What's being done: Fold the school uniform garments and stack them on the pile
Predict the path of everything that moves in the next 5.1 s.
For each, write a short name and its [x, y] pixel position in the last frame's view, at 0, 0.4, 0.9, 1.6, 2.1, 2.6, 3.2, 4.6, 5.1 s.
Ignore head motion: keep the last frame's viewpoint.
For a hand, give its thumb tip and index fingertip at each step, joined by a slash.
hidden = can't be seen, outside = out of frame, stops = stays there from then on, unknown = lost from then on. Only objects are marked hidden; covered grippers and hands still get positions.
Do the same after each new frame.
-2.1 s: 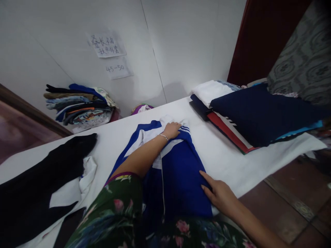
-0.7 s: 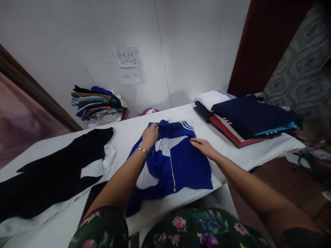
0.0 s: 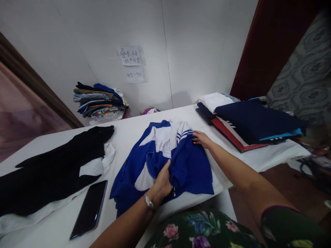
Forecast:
left hand: [174, 162]/[181, 162] [183, 164]/[185, 160] [186, 165]/[187, 161] [171, 150]/[176, 143] [176, 149]/[183, 142] [182, 167]/[181, 163] [180, 128]/[179, 131] [189, 140]/[187, 134] [188, 143]/[187, 136]
right hand: [192, 134]/[192, 131] [193, 137]/[191, 132] [181, 141]/[179, 136] [191, 142]/[189, 136] [190, 146]/[186, 143] [202, 139]/[197, 136] [202, 141]/[195, 136] [193, 146]/[189, 141] [187, 166]/[182, 158]

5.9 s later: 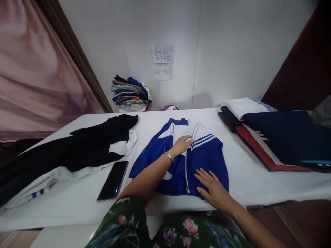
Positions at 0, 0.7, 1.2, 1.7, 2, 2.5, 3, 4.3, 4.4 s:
blue and white school uniform jacket: [182, 156] [181, 158] [179, 161] [177, 161] [177, 161] [176, 161] [182, 159] [188, 159] [189, 159]
left hand: [191, 139]/[190, 136] [150, 147]/[146, 148] [147, 151]/[146, 152] [145, 147]/[142, 151] [146, 149]/[150, 146] [152, 155]/[157, 144] [187, 167]/[191, 157] [157, 189]/[159, 176] [154, 194]/[159, 178]
right hand: [197, 189]/[192, 175] [190, 179]/[184, 170] [175, 158]/[171, 155] [170, 132]/[170, 131] [164, 125]/[165, 126] [162, 124]/[164, 123] [188, 125]/[188, 126] [188, 154]/[185, 142] [187, 158]/[183, 146]

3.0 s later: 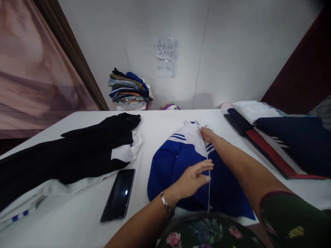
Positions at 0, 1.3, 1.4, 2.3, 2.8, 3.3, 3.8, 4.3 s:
blue and white school uniform jacket: [197, 167] [203, 167] [204, 167] [210, 170] [209, 168] [206, 168] [203, 169] [202, 169]
left hand: [213, 180]/[215, 167] [175, 205]/[175, 187] [171, 210]/[175, 191] [171, 205]/[175, 200] [166, 217]/[177, 209] [165, 226]/[177, 212] [180, 201]/[188, 194] [180, 200]/[183, 191]
right hand: [197, 127]/[197, 128] [200, 160]/[196, 146] [201, 165]/[195, 151] [215, 210]/[201, 196] [212, 204]/[201, 207] [214, 205]/[199, 205] [203, 143]/[197, 141] [194, 126]/[194, 126]

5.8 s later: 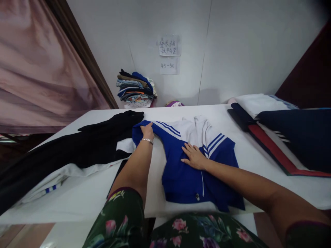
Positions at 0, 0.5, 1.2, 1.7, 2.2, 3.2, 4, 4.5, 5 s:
blue and white school uniform jacket: [201, 163] [201, 164] [199, 163] [202, 162] [210, 160] [211, 165] stops
right hand: [181, 159]/[182, 147] [182, 151]/[186, 143] [201, 129]/[192, 127] unknown

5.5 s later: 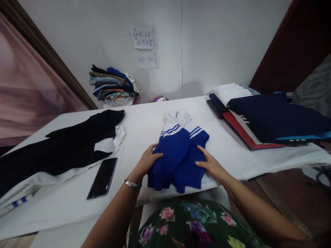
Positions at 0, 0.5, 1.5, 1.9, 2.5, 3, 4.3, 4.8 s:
blue and white school uniform jacket: [179, 153] [175, 157] [176, 157] [173, 157] [172, 156] [180, 121] [170, 149] [169, 148]
left hand: [164, 156]/[161, 146] [154, 160]/[149, 153] [144, 171]/[149, 163] [148, 163]/[157, 155] [154, 161]/[161, 154] [168, 111]/[168, 117] [149, 135]/[150, 140] [144, 138]/[143, 145]
right hand: [195, 162]/[196, 145] [207, 143]/[205, 138] [210, 150]/[204, 138] [199, 169]/[189, 160] [191, 167]/[183, 160] [193, 113]/[190, 115] [186, 142]/[189, 133] [185, 132]/[187, 134]

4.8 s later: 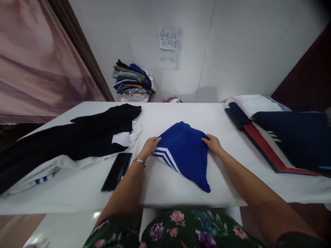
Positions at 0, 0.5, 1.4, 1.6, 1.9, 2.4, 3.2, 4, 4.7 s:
blue and white school uniform jacket: [184, 152] [184, 153] [186, 154] [193, 150] [200, 152] [201, 148] [203, 147] [202, 146] [199, 147]
left hand: [161, 137]/[159, 144] [161, 137]/[158, 144] [161, 145]/[156, 137] [170, 134]/[168, 126] [176, 139]/[175, 134] [185, 182]/[185, 166] [181, 158]/[183, 160] [188, 168]/[187, 161] [181, 162]/[185, 165]
right hand: [202, 138]/[203, 140] [182, 140]/[181, 130] [194, 135]/[197, 135] [208, 137]/[210, 139] [228, 144]/[228, 141] [199, 164]/[195, 163] [198, 170]/[196, 156] [197, 167]/[194, 166] [200, 170]/[195, 166]

